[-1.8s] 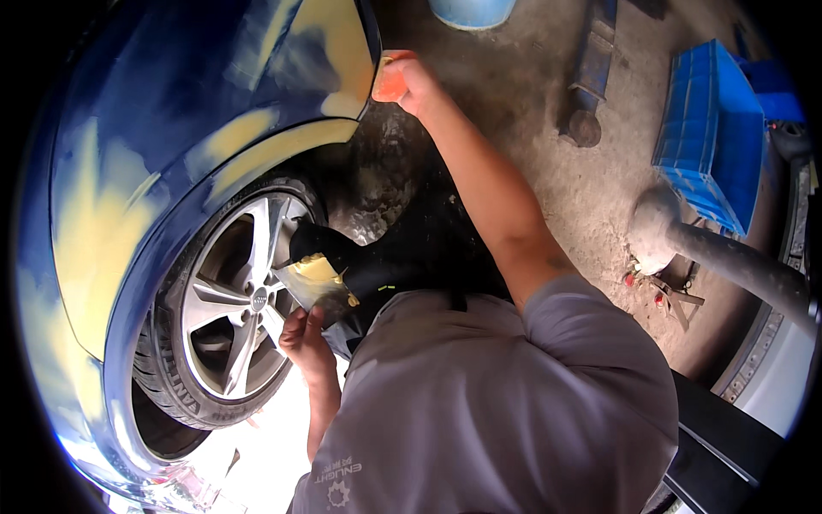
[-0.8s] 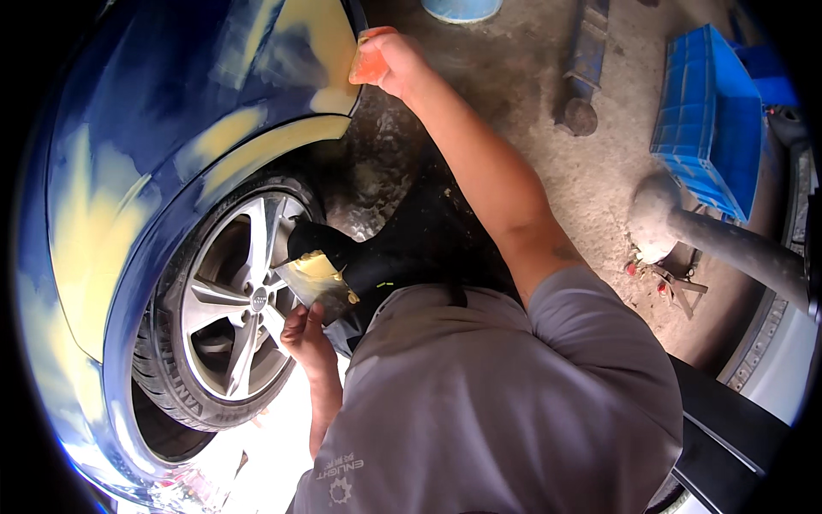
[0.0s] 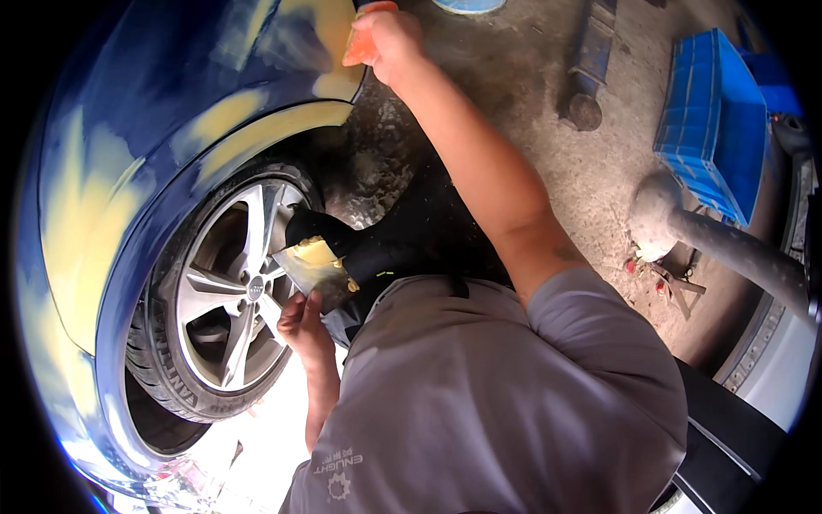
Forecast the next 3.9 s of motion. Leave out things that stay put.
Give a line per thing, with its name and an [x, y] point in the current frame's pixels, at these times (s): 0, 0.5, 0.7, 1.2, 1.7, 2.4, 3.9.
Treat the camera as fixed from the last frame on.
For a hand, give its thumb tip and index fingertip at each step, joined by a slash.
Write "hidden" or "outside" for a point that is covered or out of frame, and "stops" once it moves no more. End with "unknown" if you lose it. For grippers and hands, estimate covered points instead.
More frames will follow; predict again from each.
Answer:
orange plastic spreader: [363, 36] [378, 75] [374, 71] [378, 74] [374, 78] [360, 233] [356, 66]
metal putty blades with yellow filler: [315, 270] [313, 272] [314, 272] [312, 270] [311, 277] [299, 260] [313, 292]
left hand: [315, 296]/[308, 294] [312, 296]/[304, 294] [313, 295]/[305, 294] [312, 294]/[305, 292] [309, 302]/[304, 300] [305, 289]/[307, 288] [314, 318]/[313, 315]
right hand: [358, 25]/[361, 17] [375, 64]/[376, 52] [371, 60]/[372, 46] [375, 62]/[374, 46] [373, 67]/[376, 53] [364, 227]/[348, 217] [363, 83]/[350, 86]

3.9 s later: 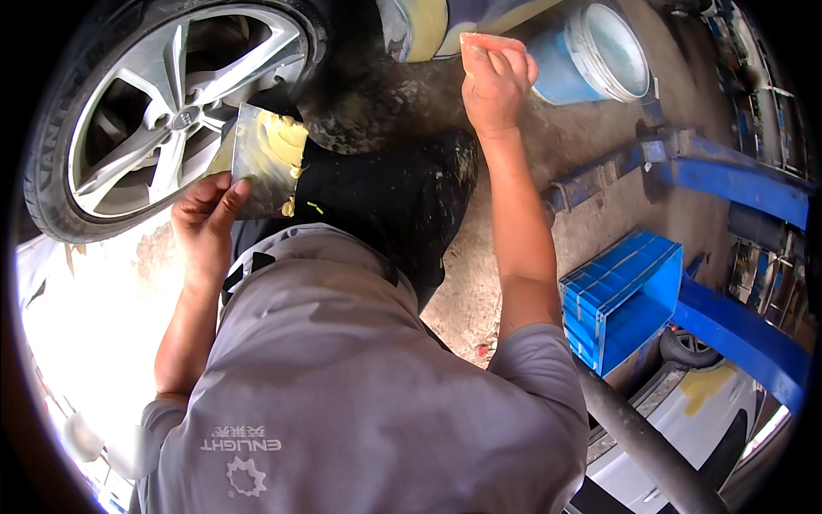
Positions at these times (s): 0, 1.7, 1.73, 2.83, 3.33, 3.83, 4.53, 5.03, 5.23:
orange plastic spreader: [491, 46] [481, 48] [479, 48] [496, 40] [483, 47] [487, 31] [458, 60] [489, 34] [483, 31]
right hand: [477, 59]/[471, 51] [465, 56]/[463, 56] [463, 57]/[461, 58] [491, 40]/[489, 44] [471, 51]/[468, 54] [473, 30]/[471, 30] [446, 66]/[445, 71] [465, 46]/[460, 42] [461, 34]/[458, 29]

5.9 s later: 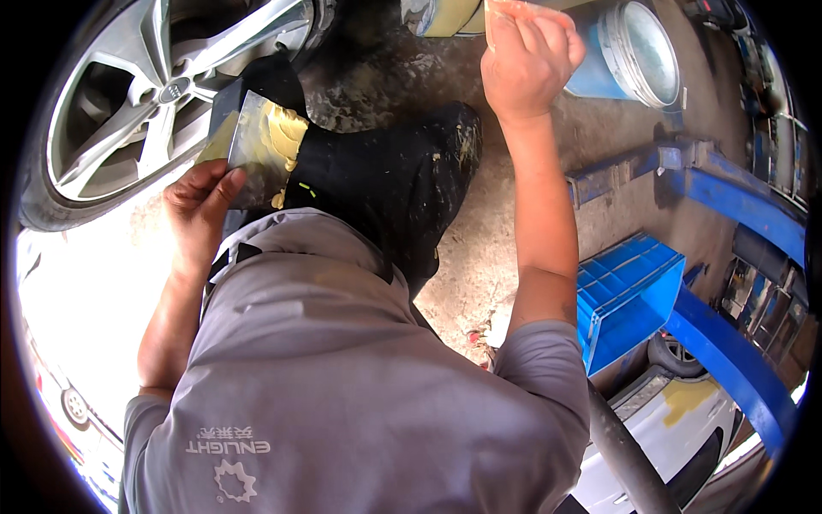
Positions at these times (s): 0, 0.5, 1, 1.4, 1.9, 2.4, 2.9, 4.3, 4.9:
orange plastic spreader: [524, 12] [499, 13] [487, 35] [495, 40] [518, 21] [508, 72] [494, 116] [493, 121] [521, 69]
metal putty blades with yellow filler: [262, 148] [264, 147] [263, 149] [256, 151] [261, 155] [261, 154] [317, 136] [422, 102] [452, 101]
left hand: [238, 175]/[236, 172] [238, 174]/[236, 169] [236, 177]/[235, 172] [232, 182]/[230, 172] [237, 182]/[237, 176] [238, 176]/[233, 166] [293, 148]/[298, 135] [417, 109]/[412, 100] [449, 120]/[449, 114]
right hand: [506, 21]/[497, 18] [483, 19]/[481, 12] [472, 43]/[467, 40] [481, 45]/[475, 40] [502, 26]/[496, 28] [501, 75]/[510, 67] [510, 120]/[506, 103] [503, 126]/[495, 112] [526, 72]/[521, 60]

